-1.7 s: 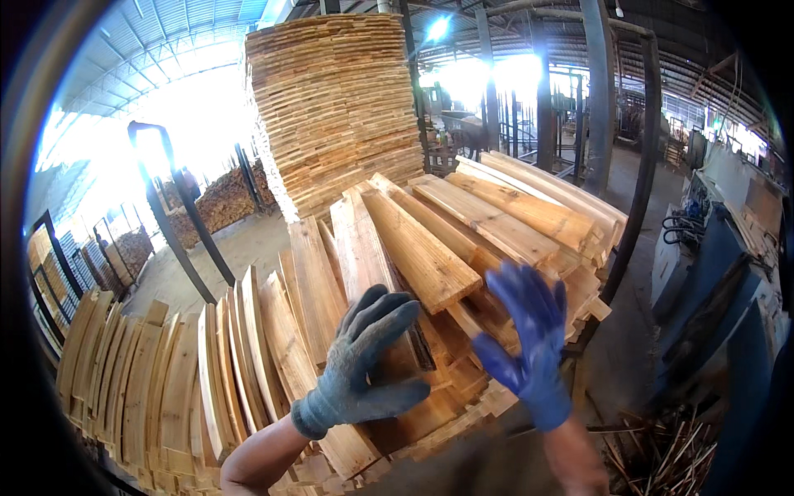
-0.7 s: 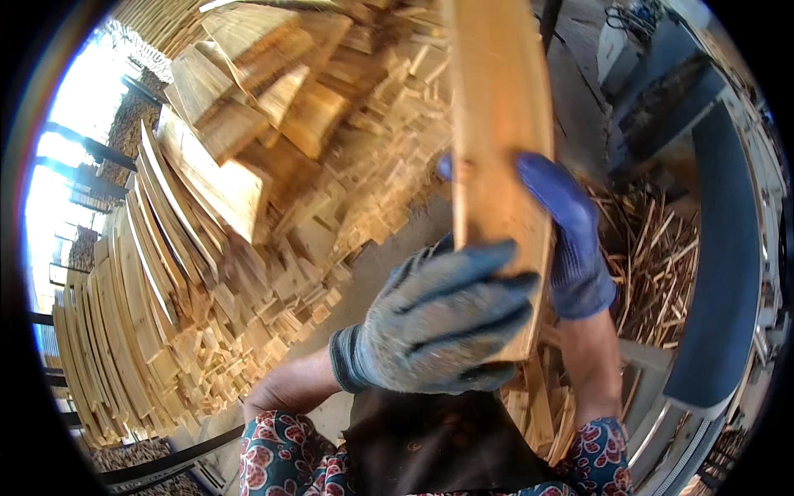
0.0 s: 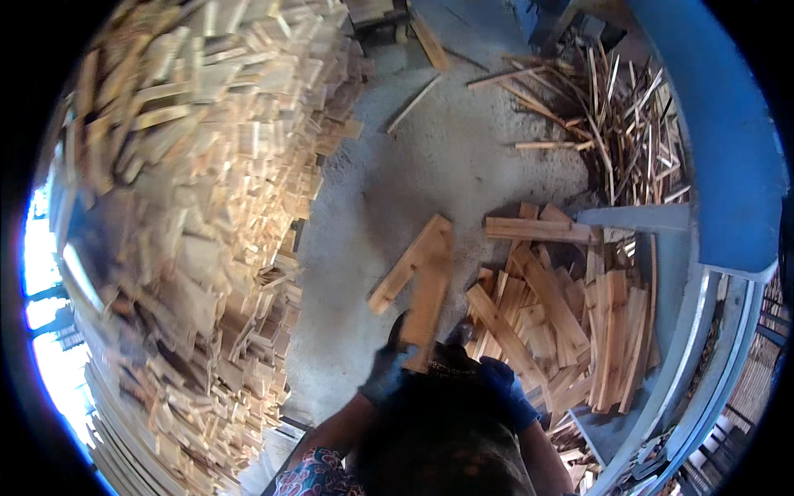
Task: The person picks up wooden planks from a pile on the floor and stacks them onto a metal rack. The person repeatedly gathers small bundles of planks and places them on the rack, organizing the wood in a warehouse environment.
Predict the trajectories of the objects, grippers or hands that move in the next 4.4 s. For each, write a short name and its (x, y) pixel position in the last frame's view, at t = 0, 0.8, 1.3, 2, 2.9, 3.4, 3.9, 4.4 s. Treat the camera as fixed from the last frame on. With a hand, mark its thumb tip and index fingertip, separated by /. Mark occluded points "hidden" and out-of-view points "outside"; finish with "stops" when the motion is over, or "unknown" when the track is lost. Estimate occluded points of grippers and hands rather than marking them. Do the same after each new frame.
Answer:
orange-brown wooden plank: (428, 298) (519, 334) (502, 339) (507, 348) (598, 334) (598, 336) (588, 335) (568, 318)
bundle of wooden planks: hidden (555, 327) (555, 327) (541, 344) (614, 342) (611, 345) (599, 342) (588, 329)
left hand: (415, 345)/(418, 339) (456, 326)/(455, 317) (487, 335)/(483, 332) (477, 358)/(481, 345) (589, 353)/(587, 351) (575, 363)/(576, 351) (578, 341)/(573, 333) (562, 311)/(557, 317)
right hand: (485, 373)/(484, 362) (521, 375)/(524, 368) (544, 354)/(554, 344) (543, 359)/(540, 356) (616, 400)/(619, 391) (604, 398)/(605, 392) (611, 374)/(619, 369) (584, 365)/(590, 362)

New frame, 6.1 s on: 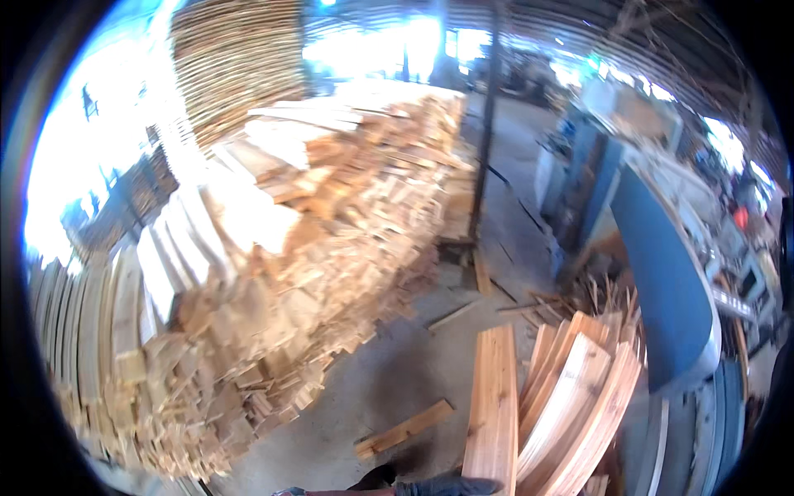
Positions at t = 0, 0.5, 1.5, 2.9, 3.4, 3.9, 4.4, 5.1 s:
orange-brown wooden plank: (493, 415) (211, 297) hidden hidden hidden hidden hidden hidden
bundle of wooden planks: (546, 409) (222, 240) (190, 234) hidden hidden hidden hidden hidden
bundle of wooden planks: hidden hidden hidden (472, 493) (472, 493) (472, 493) (473, 489) (445, 492)
left hand: (488, 486)/(499, 479) (193, 294)/(238, 282) (190, 266)/(189, 243) outside outside outside outside (429, 483)/(428, 485)
right hand: outside/(564, 491) (258, 234)/(300, 190) (200, 287)/(205, 252) outside outside outside outside outside

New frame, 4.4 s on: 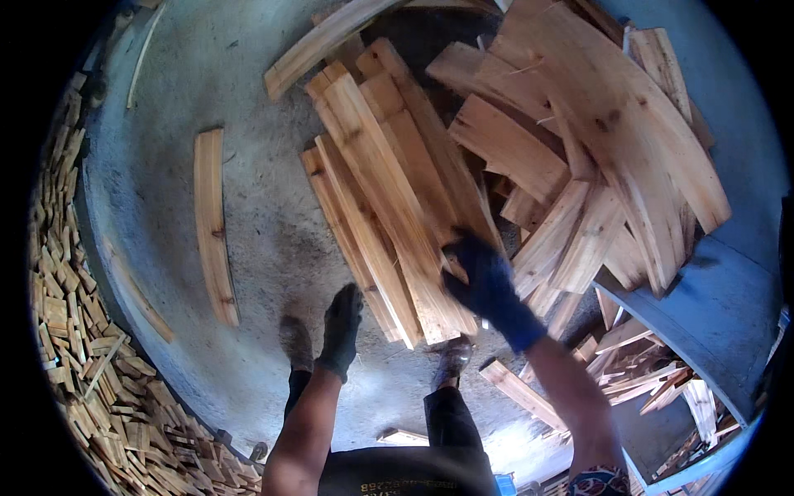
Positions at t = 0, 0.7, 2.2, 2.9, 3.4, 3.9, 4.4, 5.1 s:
bundle of wooden planks: (391, 205) (372, 234) (366, 246) (348, 248) (336, 247) (345, 263) (371, 304) outside
left hand: (350, 291)/(357, 288) (326, 262)/(337, 255) (305, 289)/(303, 277) (287, 280)/(304, 279) (274, 278)/(301, 277) (285, 304)/(304, 301) (326, 357)/(338, 340) outside/(434, 483)
right hand: (452, 271)/(456, 244) (383, 318)/(391, 308) (442, 237)/(436, 232) (417, 269)/(426, 252) (377, 300)/(395, 269) (410, 305)/(408, 290) (431, 343)/(431, 318) outside/(549, 484)

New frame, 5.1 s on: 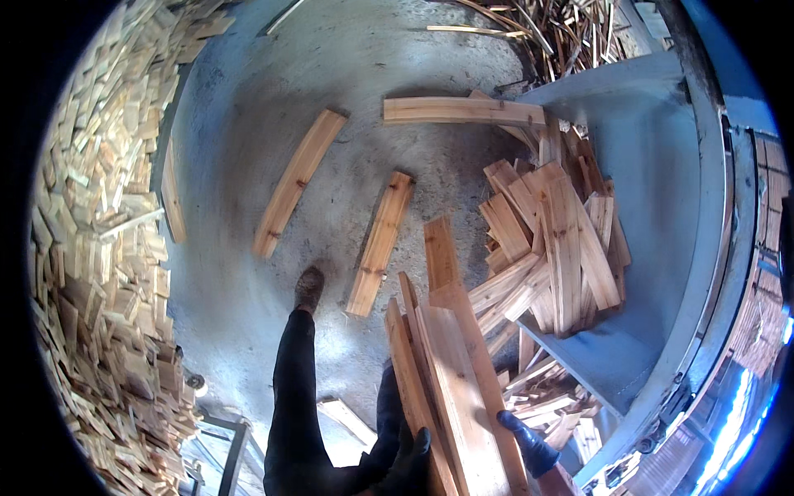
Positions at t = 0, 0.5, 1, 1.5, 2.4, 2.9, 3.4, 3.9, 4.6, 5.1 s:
bundle of wooden planks: (453, 391) (445, 322) (430, 329) (506, 397) hidden hidden hidden hidden hidden hidden
bundle of wooden planks: hidden hidden hidden hidden hidden hidden (367, 202) (367, 202) (328, 166) (291, 163)
left hand: (418, 407)/(418, 394) (415, 332)/(408, 328) (399, 355)/(392, 329) (436, 472)/(424, 420) unknown
right hand: (503, 412)/(486, 414) (485, 343)/(470, 347) (465, 371)/(455, 364) (540, 465)/(522, 418) unknown

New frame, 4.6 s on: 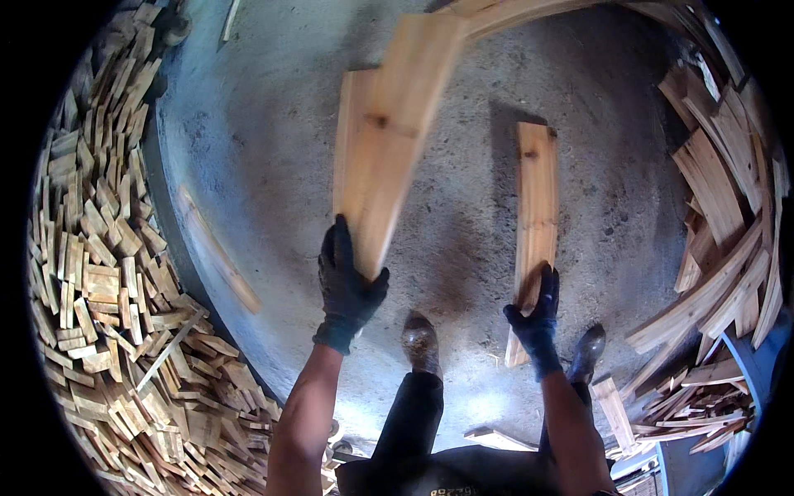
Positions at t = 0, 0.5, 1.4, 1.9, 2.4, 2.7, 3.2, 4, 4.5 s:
bundle of wooden planks: (387, 155) (333, 173) hidden (741, 243) (736, 237) (743, 213) (729, 215) (728, 216) (729, 223)
narrow knotted wooden plank: (351, 149) (337, 191) hidden hidden hidden hidden hidden hidden hidden
left hand: (383, 272)/(338, 219) (364, 255)/(320, 217) (717, 462)/(729, 391) (760, 312)/(748, 286) (754, 298)/(741, 271) (759, 285)/(743, 257) (746, 280)/(725, 252) (747, 278)/(726, 254) (718, 271)/(714, 255)

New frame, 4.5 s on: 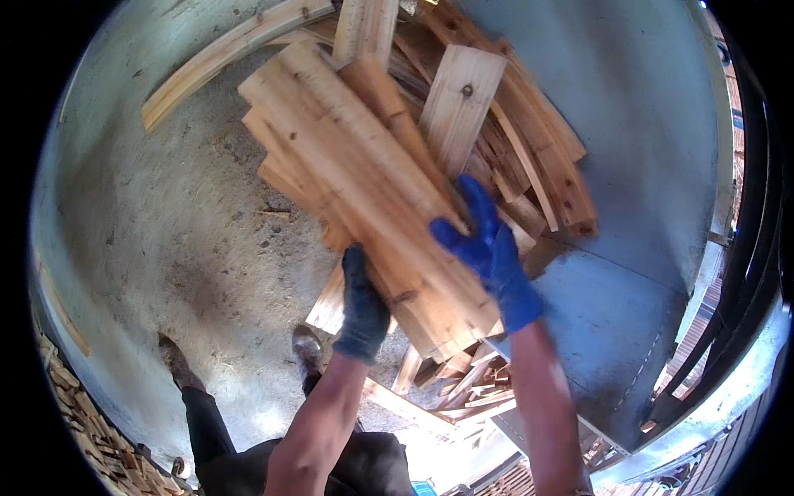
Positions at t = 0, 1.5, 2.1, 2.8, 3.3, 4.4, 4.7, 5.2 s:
bundle of wooden planks: (372, 205) (271, 405) (245, 411) hidden hidden hidden hidden hidden
pale wide wooden plank: (378, 192) (255, 402) hidden hidden hidden hidden hidden hidden
left hand: (354, 254)/(373, 240) (236, 404)/(272, 400) (214, 413)/(246, 401) unknown
right hand: (436, 231)/(472, 179) (290, 461)/(311, 401) (246, 419)/(268, 373) unknown

